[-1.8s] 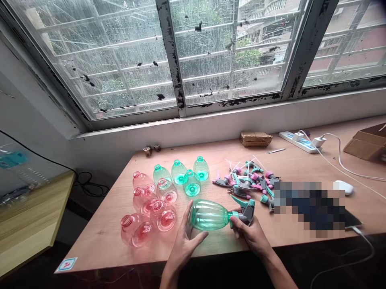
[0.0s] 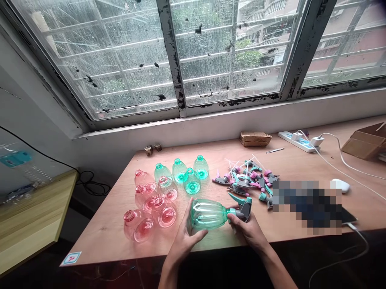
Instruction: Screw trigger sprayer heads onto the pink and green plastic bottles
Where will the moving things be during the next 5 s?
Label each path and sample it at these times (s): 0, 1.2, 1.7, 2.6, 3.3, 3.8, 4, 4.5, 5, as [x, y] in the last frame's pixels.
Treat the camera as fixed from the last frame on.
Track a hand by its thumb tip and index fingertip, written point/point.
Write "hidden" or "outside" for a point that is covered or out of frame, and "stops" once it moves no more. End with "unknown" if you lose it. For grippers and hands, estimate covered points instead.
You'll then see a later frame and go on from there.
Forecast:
teal and grey trigger sprayer head: [242, 210] [246, 215] [244, 215] [243, 214] [244, 214] [244, 215] [246, 214] [246, 214] [249, 217]
left hand: [205, 228]/[193, 199] [207, 227]/[199, 200] [205, 227]/[199, 201] [205, 226]/[197, 200] [206, 229]/[196, 199] [203, 223]/[203, 205] [204, 225]/[199, 203] [202, 222]/[199, 201] [194, 221]/[197, 202]
right hand: [229, 215]/[228, 211] [233, 218]/[232, 213] [232, 218]/[231, 212] [230, 218]/[229, 212] [232, 218]/[230, 212] [232, 218]/[231, 213] [234, 216]/[232, 212] [234, 216]/[233, 212] [236, 224]/[234, 215]

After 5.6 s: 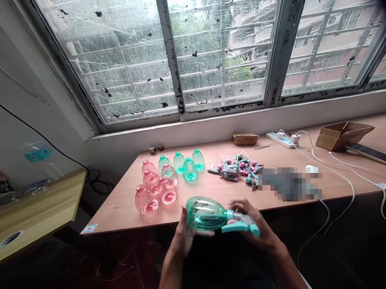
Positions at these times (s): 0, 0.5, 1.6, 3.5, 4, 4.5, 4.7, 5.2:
green plastic bottle: [206, 214] [213, 219] hidden [258, 147] stops
teal and grey trigger sprayer head: [242, 222] [246, 209] hidden [262, 134] stops
green plastic bottle: [189, 171] [189, 171] [189, 171] [202, 186] [208, 191] [203, 189] [208, 189] [207, 190]
teal and grey trigger sprayer head: hidden hidden hidden [287, 183] [271, 184] [238, 180] [237, 183] [239, 186]
left hand: [185, 208]/[205, 203] [212, 220]/[201, 203] [214, 202]/[203, 187] [206, 196]/[195, 181] [207, 200]/[201, 180] [208, 196]/[192, 178] [210, 197]/[198, 181] [212, 201]/[195, 179]
right hand: [231, 225]/[231, 208] [233, 203]/[237, 210] unknown

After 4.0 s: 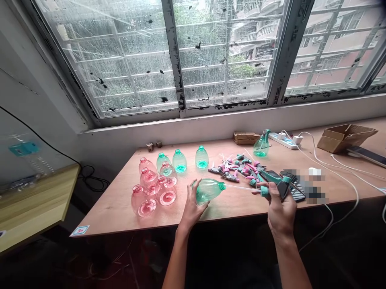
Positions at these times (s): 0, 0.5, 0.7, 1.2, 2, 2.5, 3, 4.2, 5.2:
teal and grey trigger sprayer head: [277, 186] [241, 180] [240, 184] [241, 187] [241, 188] [239, 188] [240, 187] stops
left hand: [208, 200]/[202, 179] [208, 196]/[193, 177] [211, 197]/[199, 180] [213, 202]/[196, 177] [211, 198]/[199, 177] [212, 203]/[195, 176] [213, 204]/[196, 177] [211, 201]/[198, 178] [210, 199]/[201, 180]
right hand: [269, 183]/[266, 185] [233, 180]/[233, 183] [233, 184]/[233, 180] [231, 184]/[228, 184] [230, 190]/[232, 188] [228, 191]/[229, 189] [229, 191]/[230, 188] [231, 188]/[231, 190] [230, 188]/[231, 189]

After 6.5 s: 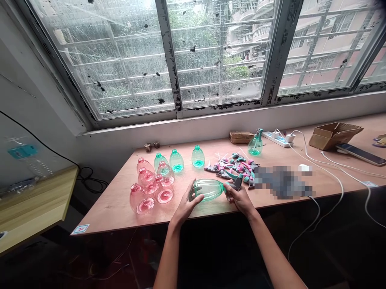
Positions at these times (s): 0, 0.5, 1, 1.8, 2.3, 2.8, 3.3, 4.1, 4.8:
left hand: [203, 195]/[197, 178] [204, 196]/[202, 183] [203, 195]/[199, 180] [205, 199]/[195, 178] [207, 202]/[195, 177] [207, 202]/[194, 177] [206, 201]/[195, 177] [205, 200]/[195, 177] [204, 197]/[198, 179]

